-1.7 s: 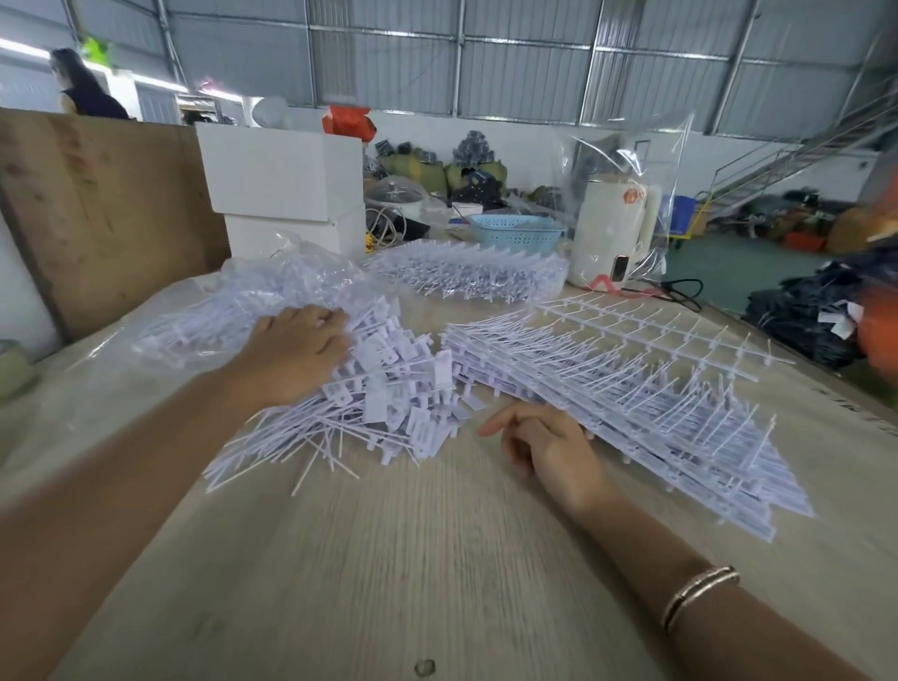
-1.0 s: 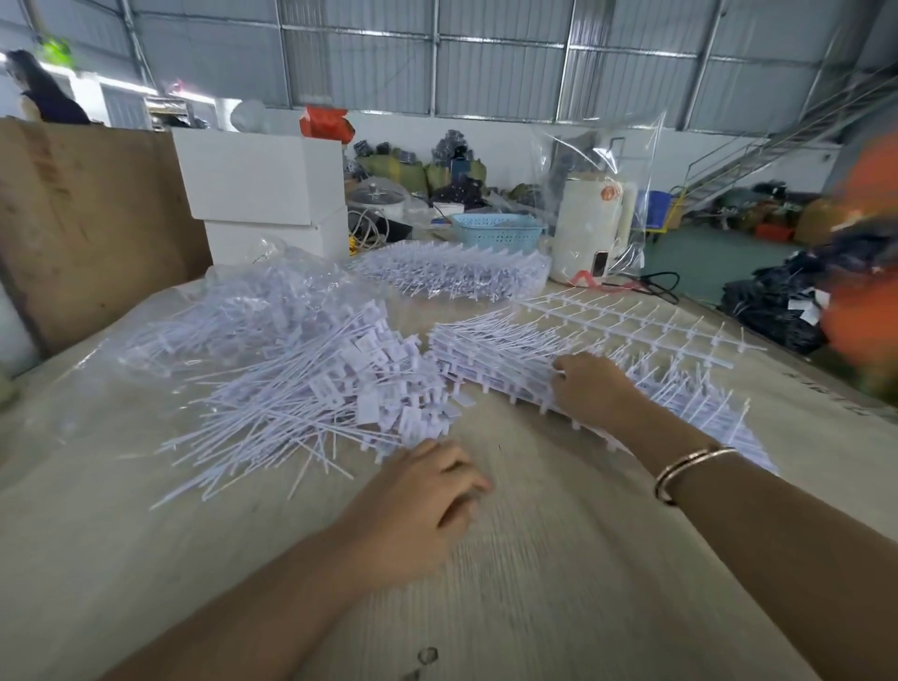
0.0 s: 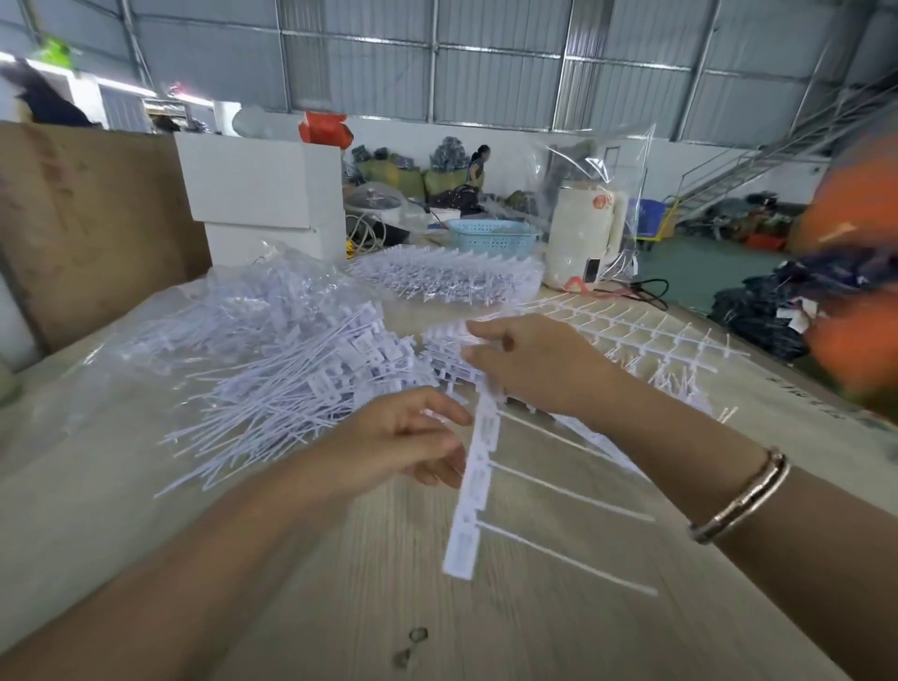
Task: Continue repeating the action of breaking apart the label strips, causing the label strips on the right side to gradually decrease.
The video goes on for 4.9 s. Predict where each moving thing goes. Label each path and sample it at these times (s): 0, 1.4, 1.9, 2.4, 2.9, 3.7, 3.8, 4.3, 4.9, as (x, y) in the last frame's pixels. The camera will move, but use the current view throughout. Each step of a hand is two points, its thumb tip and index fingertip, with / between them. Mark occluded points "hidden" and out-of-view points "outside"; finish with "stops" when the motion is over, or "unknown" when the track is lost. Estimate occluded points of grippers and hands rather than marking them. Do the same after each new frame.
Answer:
white plastic label strip: (490, 400) (416, 314) (415, 313) (409, 295) (397, 290) (382, 327) (388, 343) (429, 344) (364, 329)
left hand: (464, 431)/(474, 427) (341, 366)/(339, 381) (343, 373)/(339, 392) (326, 388)/(318, 406) (303, 396)/(315, 389) (323, 385)/(321, 397) (327, 396)/(325, 406) (342, 432)/(345, 442) (306, 372)/(307, 391)
right hand: (460, 339)/(460, 312) (507, 525)/(464, 543) (410, 433)/(411, 343) (401, 353)/(396, 307) (361, 339)/(362, 299) (391, 334)/(384, 332) (410, 349)/(400, 336) (435, 384)/(424, 350) (509, 398)/(493, 368)

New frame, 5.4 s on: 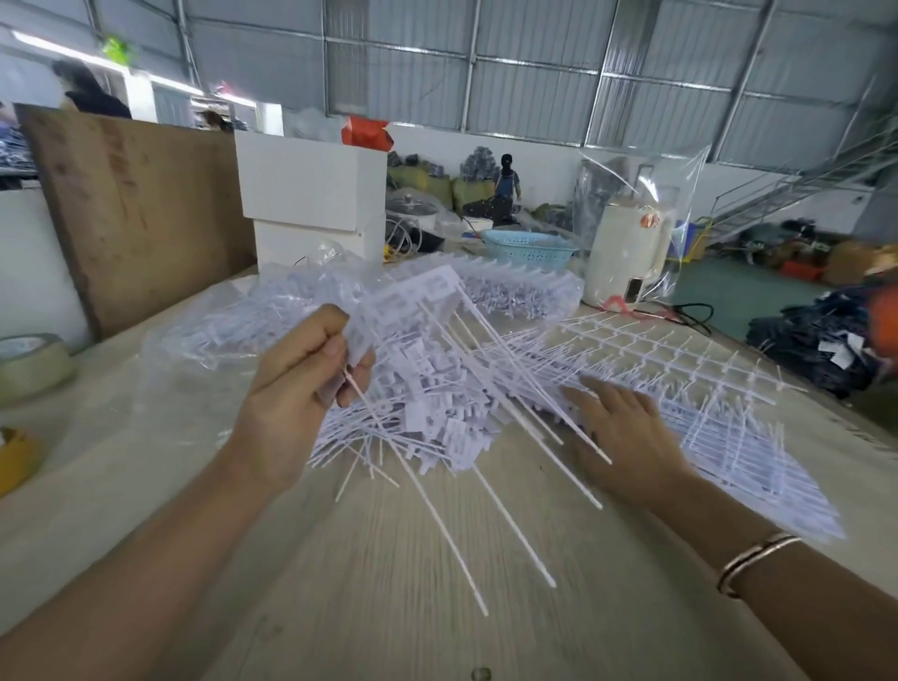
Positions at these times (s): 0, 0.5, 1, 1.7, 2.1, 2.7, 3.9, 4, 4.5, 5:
white plastic label strip: (435, 291) (524, 284) (550, 460) (552, 466) (564, 467) (615, 461) (591, 478) (593, 479) (596, 479) (579, 474)
left hand: (344, 339)/(353, 364) (432, 338)/(436, 359) (395, 452)/(385, 479) (408, 459)/(415, 455) (408, 459)/(410, 453) (413, 501)/(446, 480) (425, 463)/(435, 461) (421, 460)/(427, 460) (396, 478)/(454, 448) (436, 486)/(435, 481)
right hand: (570, 427)/(562, 382) (623, 379)/(579, 378) (719, 527)/(678, 495) (408, 470)/(413, 458) (418, 467)/(422, 465) (453, 468)/(459, 444) (436, 468)/(448, 473) (440, 469)/(446, 478) (434, 485)/(441, 408) (449, 483)/(458, 496)

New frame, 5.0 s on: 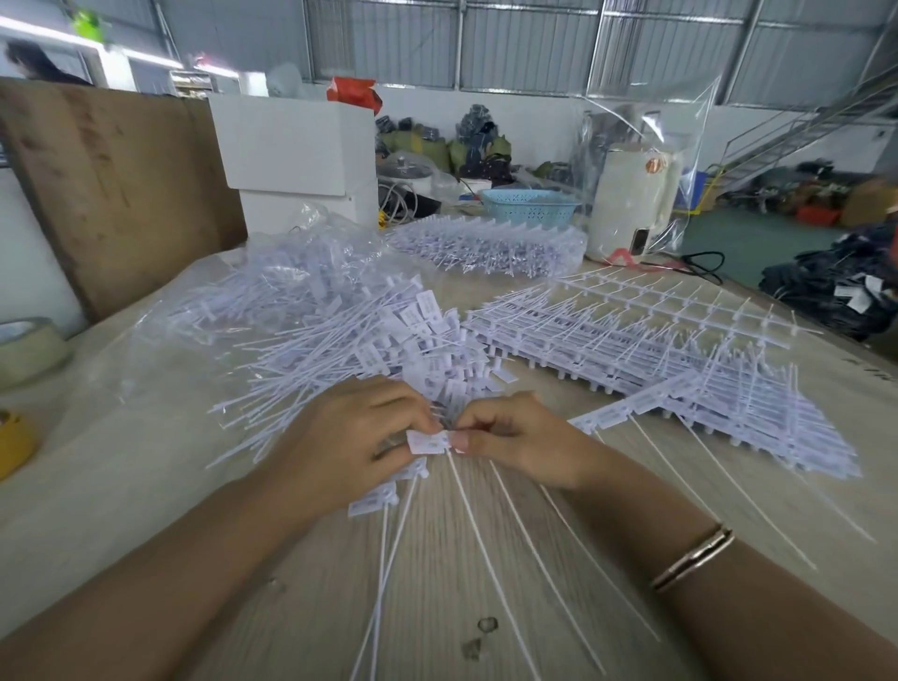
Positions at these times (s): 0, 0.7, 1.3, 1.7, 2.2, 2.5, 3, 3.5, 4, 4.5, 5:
white plastic label strip: (578, 424) (594, 425) (570, 430) (570, 424) (549, 417) (566, 415) (553, 423) (539, 432) (510, 423) (547, 421) (510, 435)
left hand: (431, 442)/(431, 439) (424, 410)/(435, 414) (446, 452)/(445, 431) (435, 437)/(426, 433) (426, 411)/(446, 399) (418, 391)/(426, 399) (420, 421)/(431, 425) (439, 437)/(438, 439) (423, 430)/(438, 410) (376, 427)/(428, 430) (442, 437)/(444, 439)
right hand: (446, 440)/(455, 452) (457, 408)/(452, 414) (452, 427)/(438, 404) (444, 428)/(451, 438) (441, 417)/(456, 423) (437, 424)/(451, 427) (434, 424)/(428, 382) (440, 434)/(430, 416) (445, 432)/(447, 427) (460, 416)/(453, 393) (426, 447)/(416, 388)

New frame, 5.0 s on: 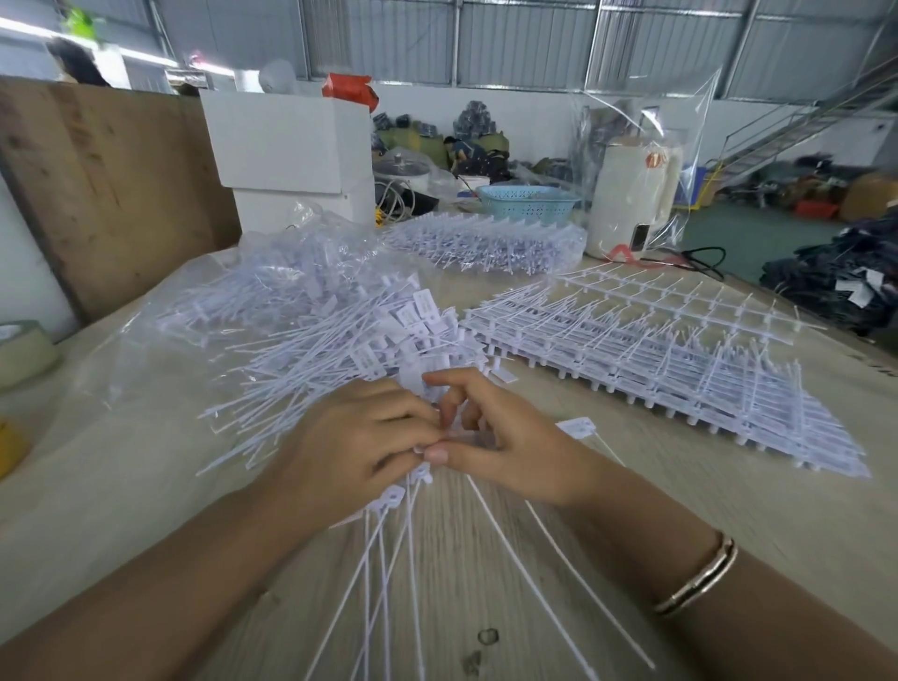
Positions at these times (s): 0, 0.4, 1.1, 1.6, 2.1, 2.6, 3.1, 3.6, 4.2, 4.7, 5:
white plastic label strip: (512, 438) (490, 424) (497, 424) (492, 425) (475, 438) (500, 446) (480, 442) (471, 436) (474, 449) (515, 434) (457, 454)
left hand: (442, 441)/(443, 442) (433, 431)/(440, 423) (376, 424)/(438, 404) (423, 415)/(422, 428) (442, 438)/(425, 442) (435, 438)/(427, 443) (429, 424)/(437, 432) (435, 431)/(417, 452) (456, 434)/(425, 447) (437, 443)/(414, 464) (438, 428)/(421, 436)
right hand: (425, 451)/(415, 390) (443, 436)/(458, 442) (444, 438)/(436, 381) (455, 434)/(465, 435) (430, 449)/(436, 446) (440, 442)/(432, 460) (422, 469)/(433, 415) (451, 446)/(470, 461) (457, 438)/(478, 469) (481, 414)/(486, 438) (447, 476)/(428, 438)

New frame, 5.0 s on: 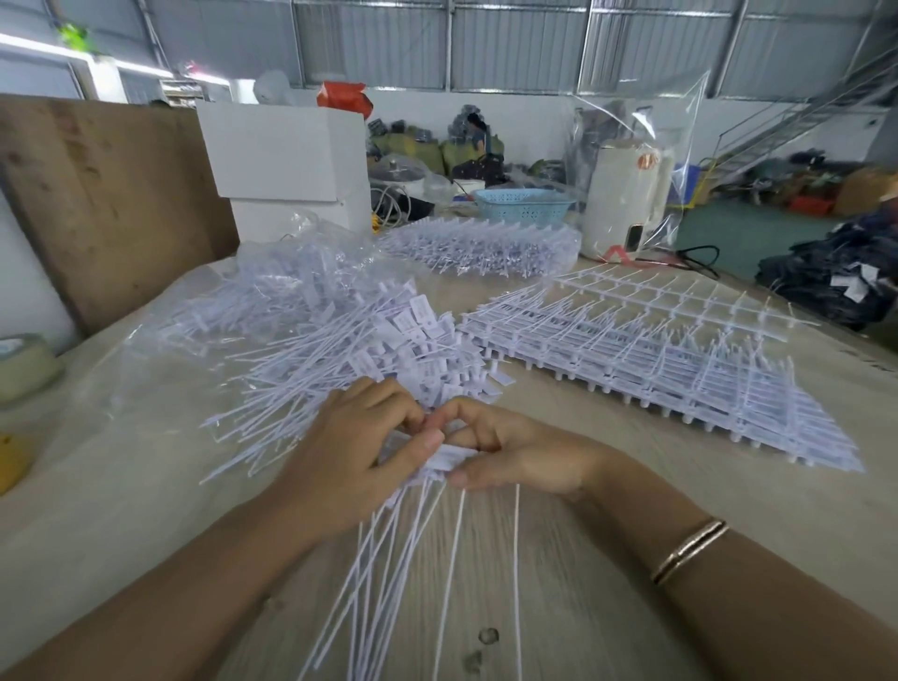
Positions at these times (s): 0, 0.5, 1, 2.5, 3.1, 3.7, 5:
white plastic label strip: (456, 456) (436, 440) (454, 438) hidden hidden hidden hidden
bunch of white label ties: hidden hidden hidden (394, 489) (398, 491) (438, 365) (396, 330)
left hand: (436, 430)/(420, 439) (423, 423)/(419, 442) (450, 426)/(444, 434) (392, 370)/(314, 446) (400, 510)/(381, 494) (418, 384)/(410, 402) (580, 488)/(595, 459)
right hand: (446, 478)/(427, 441) (427, 434)/(440, 466) (447, 423)/(463, 464) (446, 404)/(479, 466) (460, 397)/(445, 447) (581, 324)/(542, 371) (580, 337)/(572, 325)

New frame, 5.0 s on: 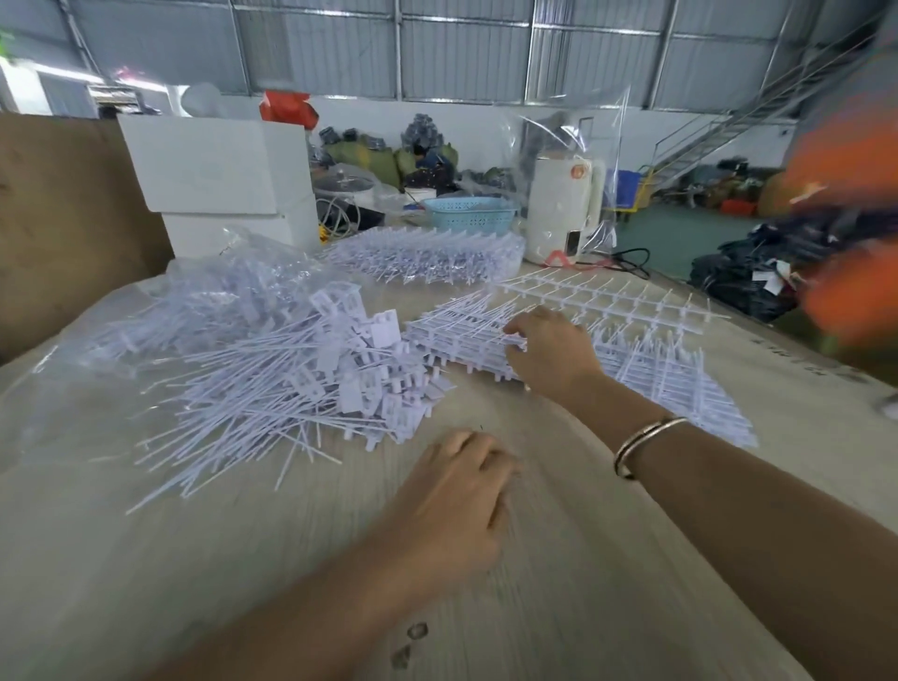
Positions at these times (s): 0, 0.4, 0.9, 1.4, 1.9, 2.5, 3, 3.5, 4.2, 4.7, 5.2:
white plastic label strip: (561, 358) (558, 335) (536, 405) (524, 395) (423, 376) (376, 317) (466, 470) (434, 467) (482, 442) (453, 406) (499, 412)
white plastic label strip: hidden hidden (573, 397) (574, 396) (534, 410) (463, 436) (474, 454) (520, 489) (537, 434) stops
left hand: (511, 483)/(527, 455) (512, 484)/(532, 459) (559, 490)/(571, 500) (436, 482)/(466, 493) (314, 422)/(320, 456) (307, 340)/(313, 361) (478, 427)/(511, 438) (369, 444)/(364, 456) (351, 456)/(377, 444) (331, 457)/(353, 450) (363, 459)/(375, 460)
right hand: (514, 341)/(508, 329) (536, 277)/(520, 267) (487, 328)/(453, 298) (556, 296)/(548, 282) (423, 326)/(476, 366) (379, 233)/(450, 275) (388, 306)/(436, 303) (392, 466)/(449, 480) (400, 433)/(467, 449) (382, 387)/(407, 398) (365, 436)/(371, 430)

